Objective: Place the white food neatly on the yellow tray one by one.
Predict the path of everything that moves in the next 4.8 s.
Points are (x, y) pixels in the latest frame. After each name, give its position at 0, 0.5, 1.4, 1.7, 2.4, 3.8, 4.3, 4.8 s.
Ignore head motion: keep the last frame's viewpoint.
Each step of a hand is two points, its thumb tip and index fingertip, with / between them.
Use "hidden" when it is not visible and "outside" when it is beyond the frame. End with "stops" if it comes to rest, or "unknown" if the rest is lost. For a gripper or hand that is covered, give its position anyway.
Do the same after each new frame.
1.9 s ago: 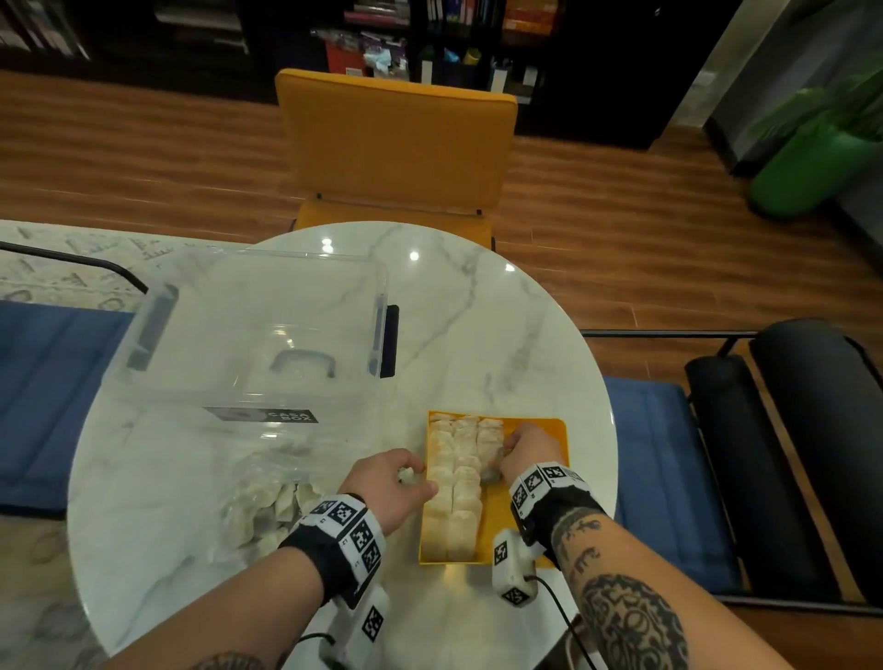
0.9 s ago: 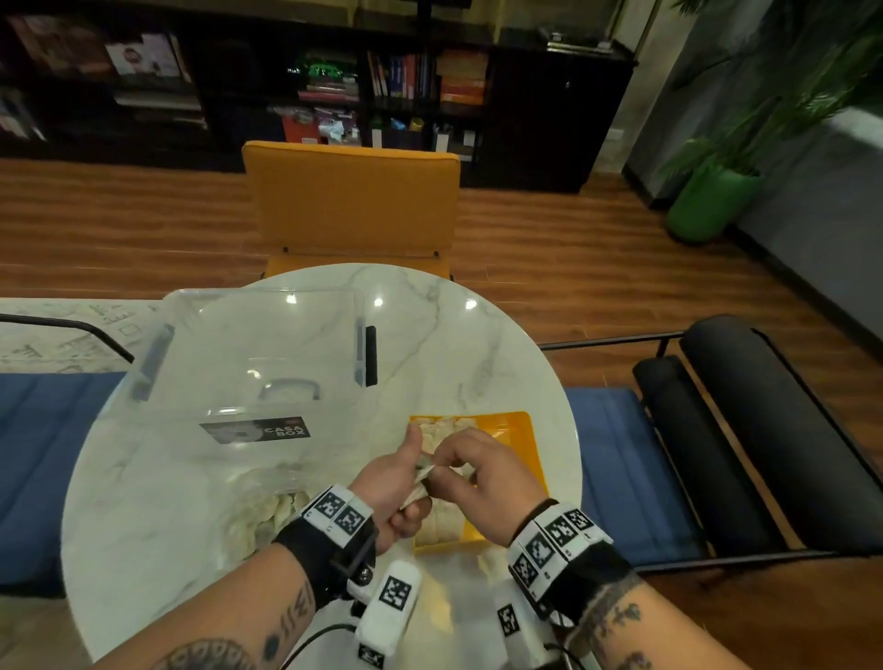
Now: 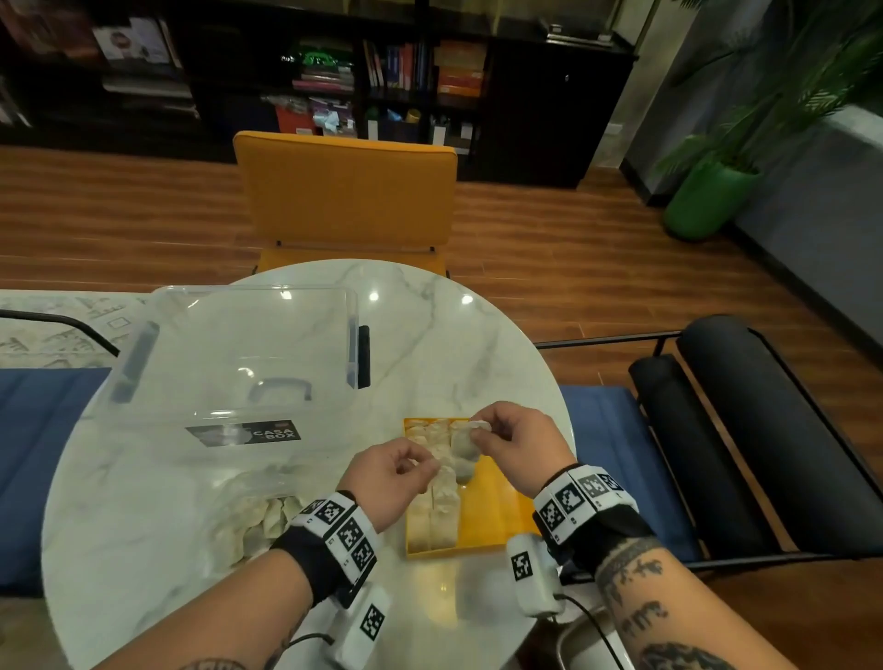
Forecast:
white dumpling: (465, 442) (470, 490) (468, 478) hidden hidden (466, 462) stops
white dumpling: hidden hidden hidden (402, 477) (443, 466) (468, 485) stops
left hand: (437, 462)/(429, 466) (415, 478)/(401, 468) (406, 465)/(399, 471) (388, 422)/(416, 445) (448, 488)/(446, 477) (410, 490)/(407, 458) (409, 490)/(406, 459) (367, 473)/(372, 482)
right hand: (474, 431)/(472, 430) (478, 475)/(475, 470) (475, 460)/(484, 445) (438, 472)/(430, 447) (450, 442)/(445, 445) (479, 477)/(477, 469) (457, 513)/(464, 513) (443, 538)/(451, 546)

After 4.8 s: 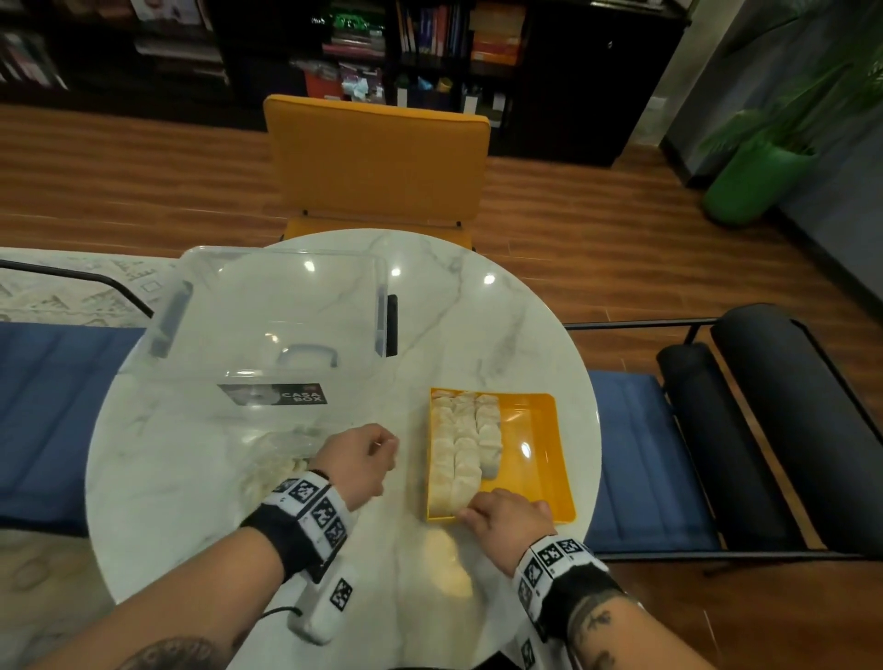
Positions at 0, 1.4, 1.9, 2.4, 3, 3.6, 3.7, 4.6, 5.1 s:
white dumpling: hidden (303, 463) (317, 447) (409, 428) (477, 409) (483, 429) (484, 436) (489, 475) (489, 477)
left hand: (392, 439)/(396, 449) (311, 470)/(307, 461) (317, 432)/(326, 424) (447, 434)/(428, 422) (460, 397)/(457, 398) (484, 430)/(476, 433) (482, 432)/(476, 437) (440, 447)/(425, 434) (441, 446)/(425, 432)
right hand: (464, 508)/(471, 516) (462, 507)/(473, 526) (460, 507)/(471, 524) (468, 443)/(454, 450) (490, 409)/(495, 386) (483, 421)/(487, 418) (484, 426)/(487, 424) (499, 459)/(499, 453) (499, 456)/(500, 450)

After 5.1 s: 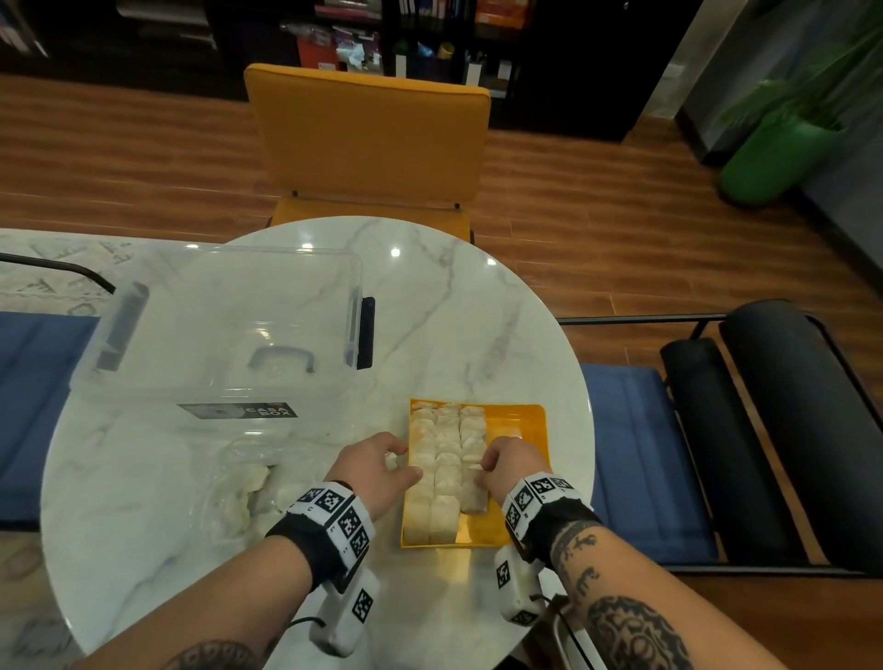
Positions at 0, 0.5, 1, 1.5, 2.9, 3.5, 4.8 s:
white dumpling: (393, 461) (414, 471) (425, 472) (463, 487) (474, 509) stops
white dumpling: hidden hidden hidden hidden (387, 474) (408, 473) (448, 465)
left hand: (419, 465)/(404, 448) (406, 400)/(432, 432) (416, 417)/(423, 452) (449, 454)/(445, 436) (417, 484)/(404, 470) (412, 448)/(414, 454) (445, 468)/(438, 463)
right hand: (484, 474)/(484, 466) (411, 457)/(420, 444) (435, 460)/(450, 468) (452, 448)/(460, 441) (477, 495)/(478, 481) (437, 459)/(441, 457) (438, 458)/(444, 441)

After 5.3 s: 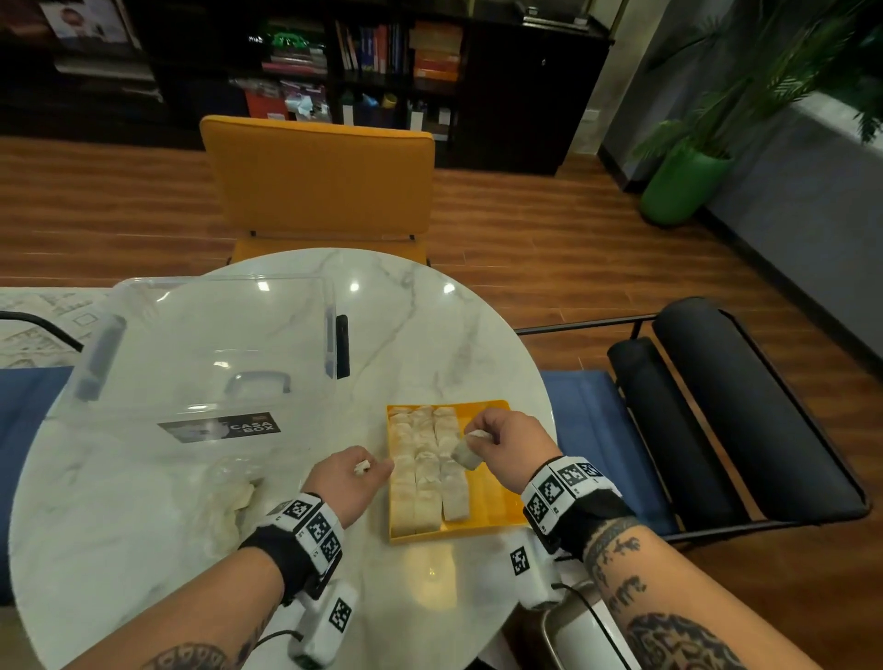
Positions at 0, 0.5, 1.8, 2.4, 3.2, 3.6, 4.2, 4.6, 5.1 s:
white dumpling: (468, 452) (459, 512) stops
white dumpling: (363, 467) (367, 482) (365, 482) (377, 448) (449, 428) (480, 417) (469, 429) (464, 415) (463, 413)
left hand: (390, 458)/(375, 476) (397, 483)/(382, 487) (396, 484)/(380, 486) (404, 453)/(391, 442) (451, 427)/(454, 434) (398, 441)/(392, 435) (398, 461)/(381, 443) stops
right hand: (473, 434)/(467, 438) (459, 514)/(453, 510) (468, 461)/(465, 443) (451, 426)/(448, 408) (451, 412)/(454, 401) (485, 405)/(483, 405) (473, 422)/(472, 418) (464, 406)/(465, 406) (463, 404)/(465, 394)

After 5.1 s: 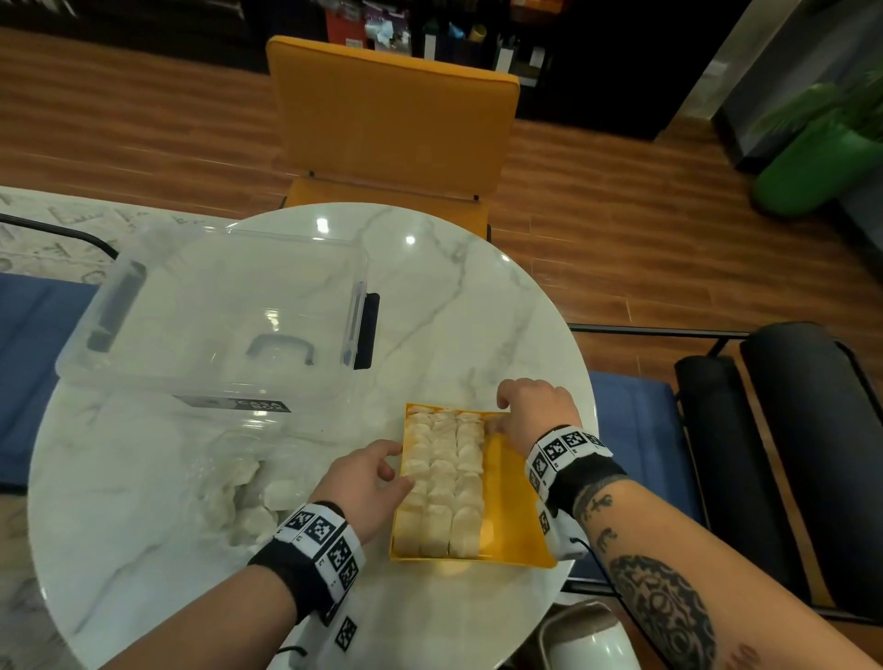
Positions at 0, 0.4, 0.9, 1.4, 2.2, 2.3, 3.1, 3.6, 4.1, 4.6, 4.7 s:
white dumpling: hidden hidden (417, 470) (439, 460) (461, 459) (485, 461) (495, 445) (494, 433) stops
left hand: (412, 470)/(400, 440) (403, 444)/(396, 433) (378, 383)/(436, 395) (443, 474)/(441, 467) (451, 480)/(453, 469) (428, 463)/(433, 446) (403, 470)/(405, 422) (403, 471)/(404, 421) (401, 467)/(404, 422) (231, 481)/(241, 478) (235, 501)/(246, 491)
right hand: (495, 415)/(500, 403) (495, 417)/(507, 403) (410, 477)/(433, 465) (447, 464)/(458, 471) (469, 453)/(468, 450) (487, 449)/(489, 448) (510, 432)/(508, 428) (505, 421)/(508, 417) (484, 453)/(495, 452) (442, 548)/(443, 548) (441, 547)/(443, 549)

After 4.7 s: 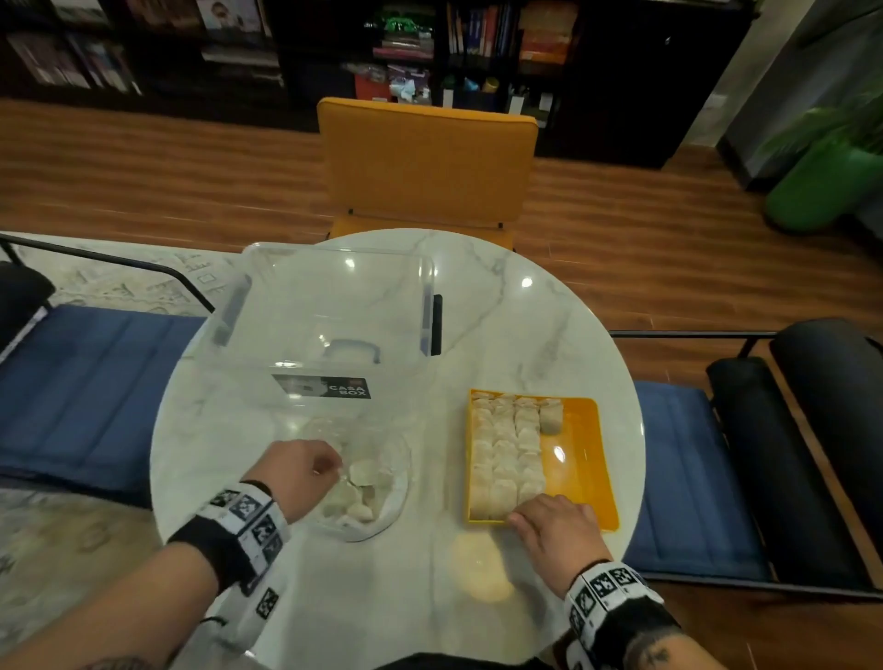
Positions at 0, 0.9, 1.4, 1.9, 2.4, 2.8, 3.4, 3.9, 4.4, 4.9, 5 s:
white dumpling: hidden (365, 464) (349, 449) (364, 429) (491, 442) (519, 424) (534, 440) (558, 446) (552, 425) (552, 428) hidden
white dumpling: hidden hidden hidden (343, 417) (468, 414) (472, 410) (505, 438) (458, 430) (459, 432) (456, 418) (465, 418)
left hand: (332, 470)/(339, 464) (360, 474)/(367, 454) (364, 450)/(358, 440) (370, 411)/(378, 411) (496, 411)/(507, 411) (493, 422)/(502, 405) (546, 444)/(537, 442) (483, 433)/(462, 412) (482, 435)/(462, 412) (476, 415)/(462, 405) (484, 413)/(475, 412)
right hand: (512, 511)/(511, 518) (512, 509)/(511, 515) (512, 509)/(513, 519) (509, 508)/(509, 516) (493, 443)/(499, 434) (539, 413)/(537, 411) (539, 432)/(536, 429) (562, 436)/(564, 434) (558, 409)/(556, 412) (553, 408)/(554, 407) (534, 410)/(537, 410)

